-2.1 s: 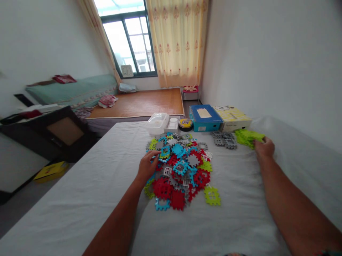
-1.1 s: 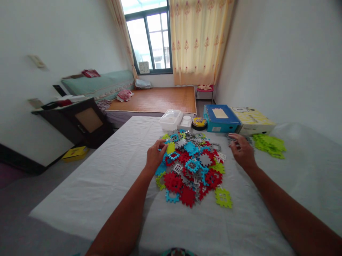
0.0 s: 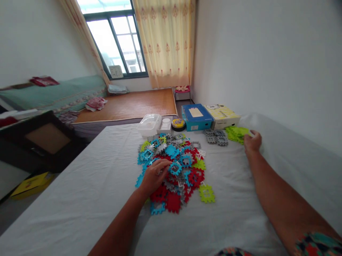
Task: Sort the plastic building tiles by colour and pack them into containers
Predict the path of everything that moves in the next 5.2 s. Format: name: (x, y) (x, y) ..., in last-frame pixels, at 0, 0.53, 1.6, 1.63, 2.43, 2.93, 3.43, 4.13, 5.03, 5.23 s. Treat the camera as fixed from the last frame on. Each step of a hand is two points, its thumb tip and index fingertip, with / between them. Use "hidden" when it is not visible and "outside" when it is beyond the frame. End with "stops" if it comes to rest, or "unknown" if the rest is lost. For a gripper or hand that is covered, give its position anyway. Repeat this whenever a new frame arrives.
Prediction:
lime green square frame tile: (207, 193) (207, 193) hidden hidden (240, 134) hidden hidden hidden hidden hidden
lime green open tile: (142, 200) (142, 200) (142, 200) (142, 200) (143, 205) (147, 188) (168, 155) (169, 154) stops
lime green tile: (199, 164) (199, 164) (199, 164) (199, 164) (199, 164) (199, 164) (199, 164) (191, 155) (239, 132) hidden
left hand: (168, 168)/(173, 165) (168, 172)/(172, 167) (156, 164)/(160, 160) (156, 164)/(160, 161) (143, 217)/(149, 191) (148, 191)/(155, 177) (167, 161)/(169, 147) stops

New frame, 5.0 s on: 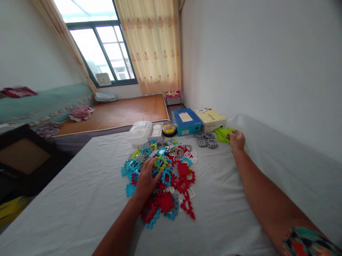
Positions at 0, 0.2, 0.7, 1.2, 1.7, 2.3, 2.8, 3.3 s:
lime green open tile: (161, 163) (163, 162) (204, 136) (231, 133) hidden hidden hidden hidden
lime green tile: hidden hidden hidden hidden hidden (175, 155) (230, 133) hidden
left hand: (160, 170)/(158, 157) (160, 170)/(158, 157) (158, 169)/(159, 159) (156, 159)/(160, 153) (169, 151)/(170, 148) (169, 167)/(171, 161) (165, 167)/(169, 164) (165, 167)/(169, 164)
right hand: (231, 134)/(234, 130) (214, 133)/(212, 131) (201, 137)/(200, 135) (229, 135)/(233, 128) (210, 138)/(206, 133) (180, 157)/(177, 155) (236, 134)/(237, 131) (228, 144)/(230, 147)

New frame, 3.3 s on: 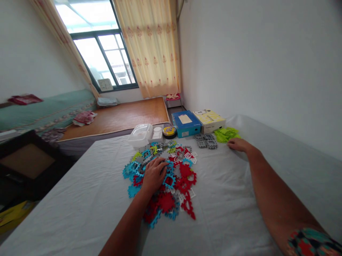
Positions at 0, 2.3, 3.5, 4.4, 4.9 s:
lime green open tile: hidden hidden (172, 158) (176, 160) (221, 133)
left hand: (165, 168)/(169, 165) (167, 154)/(170, 152) (166, 155)/(168, 155) (156, 153)/(155, 150) (156, 156)/(158, 153)
right hand: (228, 144)/(229, 147) (225, 136)/(225, 130) (180, 160)/(176, 155) (181, 159)/(176, 152) (221, 134)/(223, 133)

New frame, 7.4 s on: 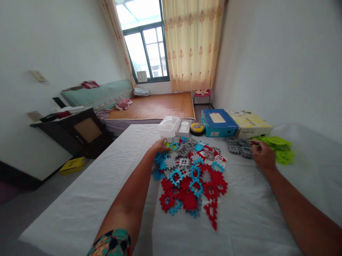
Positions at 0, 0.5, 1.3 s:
solid lime green tile: (167, 144) (185, 154) (195, 172)
left hand: (169, 150)/(167, 140) (178, 158)/(181, 153) (176, 145)/(172, 142)
right hand: (253, 146)/(251, 141) (250, 147)/(246, 143) (233, 151)/(228, 148)

